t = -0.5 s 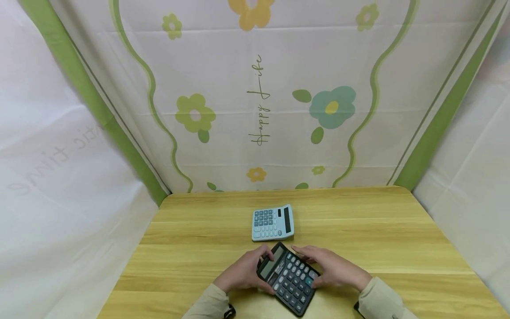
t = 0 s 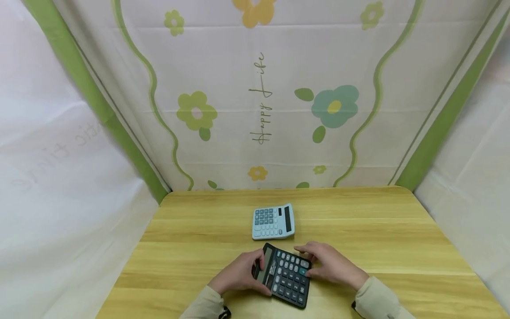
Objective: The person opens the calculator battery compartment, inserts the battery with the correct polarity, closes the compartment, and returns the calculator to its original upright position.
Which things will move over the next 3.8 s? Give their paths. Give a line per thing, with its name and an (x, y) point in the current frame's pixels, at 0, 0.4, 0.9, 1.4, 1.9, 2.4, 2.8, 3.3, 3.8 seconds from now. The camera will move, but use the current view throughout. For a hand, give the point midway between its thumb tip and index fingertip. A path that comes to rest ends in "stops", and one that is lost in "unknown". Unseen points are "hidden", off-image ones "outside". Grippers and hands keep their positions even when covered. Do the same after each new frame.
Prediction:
black calculator: (284, 276) (273, 272) (249, 267) (233, 265) (227, 256) (227, 240) (229, 232) (231, 225) (231, 223)
left hand: (267, 284) (255, 283) (232, 279) (216, 277) (209, 269) (212, 252) (216, 242) (219, 234) (219, 231)
right hand: (301, 264) (295, 264) (274, 277) (259, 293) (250, 287) (248, 276) (248, 270) (249, 261) (248, 258)

